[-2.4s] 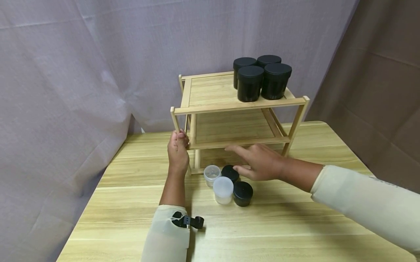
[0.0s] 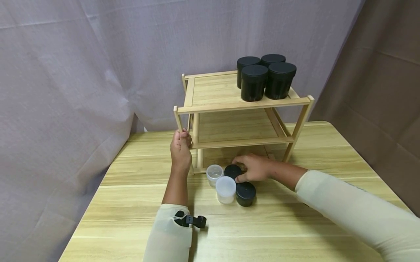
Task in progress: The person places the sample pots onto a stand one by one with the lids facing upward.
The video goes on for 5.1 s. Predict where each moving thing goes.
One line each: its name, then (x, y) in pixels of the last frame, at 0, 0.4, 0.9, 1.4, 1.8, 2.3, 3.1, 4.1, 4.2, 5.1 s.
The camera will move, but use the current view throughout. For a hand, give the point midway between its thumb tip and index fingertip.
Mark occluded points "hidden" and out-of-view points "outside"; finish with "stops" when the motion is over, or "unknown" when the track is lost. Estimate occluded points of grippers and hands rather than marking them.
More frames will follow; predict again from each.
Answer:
small black lidded pot: (233, 173) (233, 173) (233, 173) (236, 171) (236, 170) (237, 170) (239, 165) (239, 163) (239, 163) (233, 158)
right hand: (240, 172) (241, 173) (241, 173) (243, 171) (245, 171) (245, 169) (246, 165) (247, 163) (246, 162) (241, 158)

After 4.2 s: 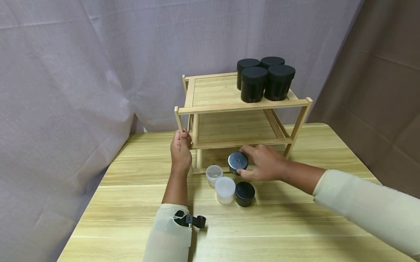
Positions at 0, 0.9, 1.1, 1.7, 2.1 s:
small black lidded pot: (238, 163) (233, 158) (232, 158) (231, 148) (230, 143)
right hand: (246, 163) (241, 159) (240, 157) (240, 147) (239, 140)

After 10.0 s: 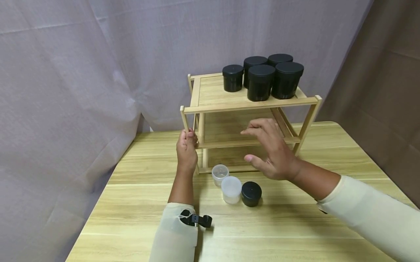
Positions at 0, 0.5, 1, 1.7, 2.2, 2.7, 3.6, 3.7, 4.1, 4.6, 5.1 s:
right hand: (251, 143) (254, 159) (256, 177) (254, 184) (256, 191) (257, 193) (258, 192) (258, 193) (258, 192) (258, 192) (259, 187)

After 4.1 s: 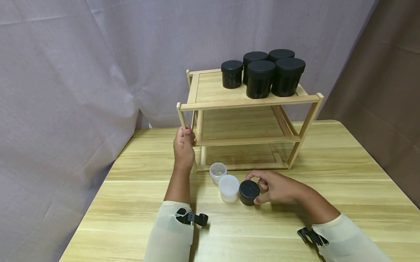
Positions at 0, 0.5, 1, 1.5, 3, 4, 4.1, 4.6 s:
small black lidded pot: (249, 193) (250, 193) (250, 189) (252, 183) (252, 167) (256, 150) (255, 149) (248, 138)
right hand: (256, 191) (257, 191) (257, 186) (258, 180) (260, 164) (264, 147) (263, 145) (256, 133)

